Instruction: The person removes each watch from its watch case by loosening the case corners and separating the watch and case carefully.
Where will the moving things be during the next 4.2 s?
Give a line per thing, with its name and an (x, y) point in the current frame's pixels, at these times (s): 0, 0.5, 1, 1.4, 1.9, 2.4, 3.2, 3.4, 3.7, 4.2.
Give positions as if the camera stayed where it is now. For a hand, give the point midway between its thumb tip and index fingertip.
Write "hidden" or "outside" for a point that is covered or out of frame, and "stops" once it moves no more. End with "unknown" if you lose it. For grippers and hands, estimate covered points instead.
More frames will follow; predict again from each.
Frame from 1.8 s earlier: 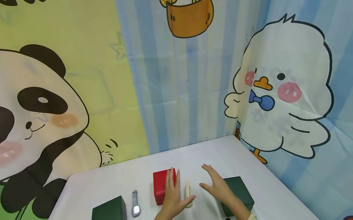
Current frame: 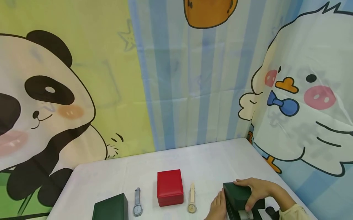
white watch cushion: (246, 215) (246, 215) (246, 215) (246, 215) (246, 215) (243, 207) (243, 207) (240, 205) (227, 205) (206, 204)
silver metal wristwatch: hidden (243, 205) (243, 205) (243, 205) (243, 205) (243, 204) (244, 203) (241, 201) (228, 200) (209, 199)
left hand: (228, 202) (229, 208) (230, 208) (230, 207) (231, 208) (231, 208) (229, 209) (227, 209) (217, 205) (207, 203)
right hand: (239, 195) (238, 186) (238, 167) (246, 170) (241, 202) (239, 206) (240, 207) (237, 205) (223, 203) (204, 203)

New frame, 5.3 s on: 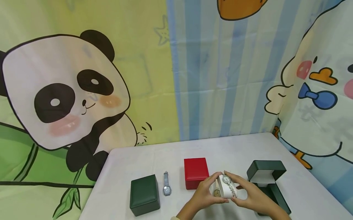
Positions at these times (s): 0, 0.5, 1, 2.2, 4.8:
white watch cushion: (227, 186) (228, 188) (225, 186) (226, 189) (234, 194)
silver metal wristwatch: (229, 184) (233, 186) (234, 183) (233, 187) (302, 187)
left hand: (226, 188) (226, 191) (224, 188) (223, 188) (232, 194)
right hand: (226, 185) (224, 183) (225, 182) (227, 187) (287, 194)

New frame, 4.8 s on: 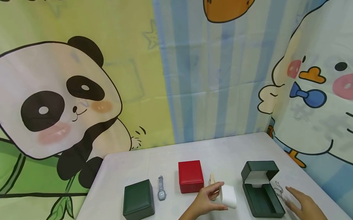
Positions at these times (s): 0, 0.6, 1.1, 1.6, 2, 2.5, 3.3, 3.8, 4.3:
white watch cushion: (228, 196) (246, 197) (262, 194) (265, 196) stops
left hand: (226, 196) (242, 197) (257, 195) (262, 197) (261, 198) (260, 197) (251, 197) (252, 198) unknown
right hand: (281, 194) (246, 195) (260, 194) (263, 197) (262, 199) (261, 200) (266, 161) (268, 171) unknown

